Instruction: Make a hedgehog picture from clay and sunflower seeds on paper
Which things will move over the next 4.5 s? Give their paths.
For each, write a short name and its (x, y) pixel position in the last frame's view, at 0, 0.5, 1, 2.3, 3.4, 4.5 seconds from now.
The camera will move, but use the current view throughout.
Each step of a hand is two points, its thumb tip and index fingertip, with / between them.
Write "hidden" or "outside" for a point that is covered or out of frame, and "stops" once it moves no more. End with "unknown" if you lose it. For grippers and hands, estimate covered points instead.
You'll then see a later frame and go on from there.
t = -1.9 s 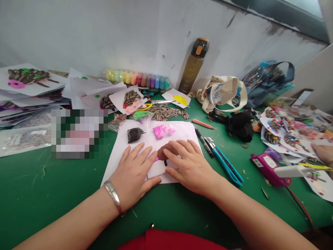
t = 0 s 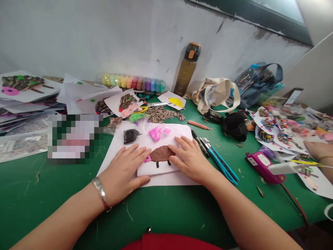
black clay in clear bag: (131, 135) (131, 135) (131, 135) (131, 135) (136, 134) (140, 145)
left hand: (149, 176)/(150, 151) (147, 176)/(150, 151) (146, 176)/(149, 152) (144, 175)/(148, 152) (135, 138)/(139, 127) (151, 147)/(150, 135)
right hand: (172, 157)/(169, 147) (177, 158)/(172, 147) (189, 148)/(182, 145) (182, 142)/(182, 145) (187, 139)/(180, 136) (158, 146)/(160, 146)

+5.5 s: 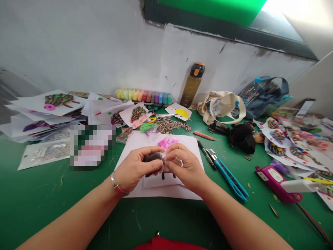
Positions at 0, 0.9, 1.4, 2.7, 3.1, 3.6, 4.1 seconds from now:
black clay in clear bag: (153, 160) (144, 148) stops
left hand: (164, 162)/(164, 151) (154, 149)/(151, 143) stops
right hand: (167, 162)/(165, 163) (186, 157)/(184, 161) (186, 156)/(187, 162) (183, 162)/(179, 161) (186, 160)/(180, 158) (188, 170)/(177, 156) (195, 167)/(182, 153)

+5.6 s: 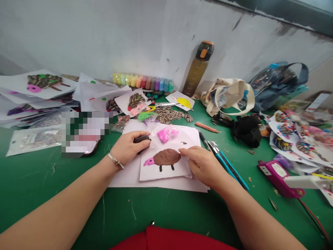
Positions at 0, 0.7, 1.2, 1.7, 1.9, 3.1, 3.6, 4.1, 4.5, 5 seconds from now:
black clay in clear bag: (142, 140) (140, 140) (138, 139) (140, 140) (139, 140) (140, 142) (140, 139) (138, 139) (137, 133) (132, 131)
pink clay in clear bag: (167, 134) (167, 134) (162, 134) (172, 128) (175, 127) (176, 127) (176, 127) (176, 127) (176, 127) (168, 132)
left hand: (153, 142)/(150, 135) (152, 138)/(149, 134) (148, 136)/(146, 131) (146, 132)/(146, 129) (146, 133)/(145, 130) (147, 135)/(147, 132) (146, 133)/(146, 129) (147, 135)/(146, 130) (143, 134)/(142, 125) (139, 132)/(138, 122)
right hand: (192, 158)/(178, 152) (189, 151)/(180, 146) (168, 140)/(159, 136) (180, 132)/(173, 127) (185, 130)/(178, 126) (164, 157)/(161, 161) (174, 149)/(166, 152) (170, 146)/(169, 152) (186, 128)/(184, 119) (182, 129)/(179, 125)

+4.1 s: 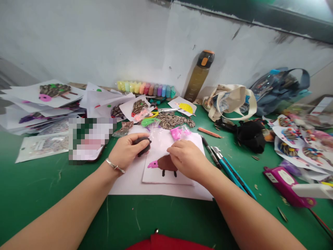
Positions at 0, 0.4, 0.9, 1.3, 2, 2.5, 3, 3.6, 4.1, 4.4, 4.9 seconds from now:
black clay in clear bag: (143, 145) (141, 139) (136, 138) (131, 145) (129, 142) (127, 140) stops
pink clay in clear bag: (180, 133) (180, 132) (171, 137) (169, 139) (146, 123) (133, 130) stops
striped sunflower seed: (187, 148) (187, 148) hidden hidden hidden hidden hidden (180, 143) (165, 152) (159, 158) (158, 159)
left hand: (151, 141)/(150, 136) (147, 140)/(146, 131) (143, 138)/(142, 128) (140, 139)/(145, 127) (151, 147)/(156, 137) (157, 156)/(163, 155) (156, 154)/(161, 154) (157, 152)/(161, 151) (158, 149)/(160, 148) (155, 150)/(159, 147) (154, 158)/(157, 161)
right hand: (173, 152)/(173, 158) (189, 134)/(187, 125) (185, 135)/(182, 130) (176, 133)/(176, 132) (163, 120)/(163, 114) (187, 148)/(185, 152) (189, 143)/(184, 143) (182, 143)/(179, 143) (171, 152)/(165, 153) (164, 155)/(161, 160) (162, 156)/(160, 160)

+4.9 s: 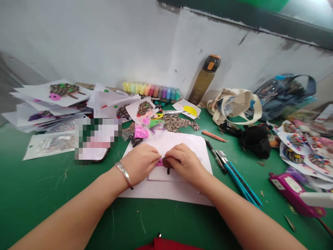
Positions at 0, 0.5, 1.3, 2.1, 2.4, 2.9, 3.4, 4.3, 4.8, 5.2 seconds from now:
striped sunflower seed: hidden hidden hidden hidden hidden hidden hidden hidden (179, 128) (172, 159)
right hand: (168, 158)/(165, 162) (169, 156)/(165, 158) (169, 158)/(166, 162) (167, 158)/(165, 165) (167, 159)/(166, 165) (175, 153)/(172, 155) (168, 156)/(169, 162) (174, 125)/(172, 127) (183, 128)/(178, 130) (176, 158)/(171, 160)

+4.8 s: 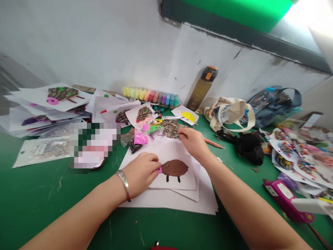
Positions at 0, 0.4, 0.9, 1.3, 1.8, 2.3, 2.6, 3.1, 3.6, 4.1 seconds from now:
striped sunflower seed: (178, 134) (173, 167) (165, 168) stops
left hand: (159, 169)/(161, 172) (158, 172)/(161, 175) (159, 175)/(160, 177) stops
right hand: (182, 135)/(177, 136) (177, 165)/(171, 167) (166, 169)/(165, 170) (167, 168)/(165, 171) (167, 168)/(166, 170) (169, 167)/(169, 173) (177, 157)/(175, 160) (179, 134)/(176, 136) (179, 133)/(176, 133) (185, 134)/(181, 134)

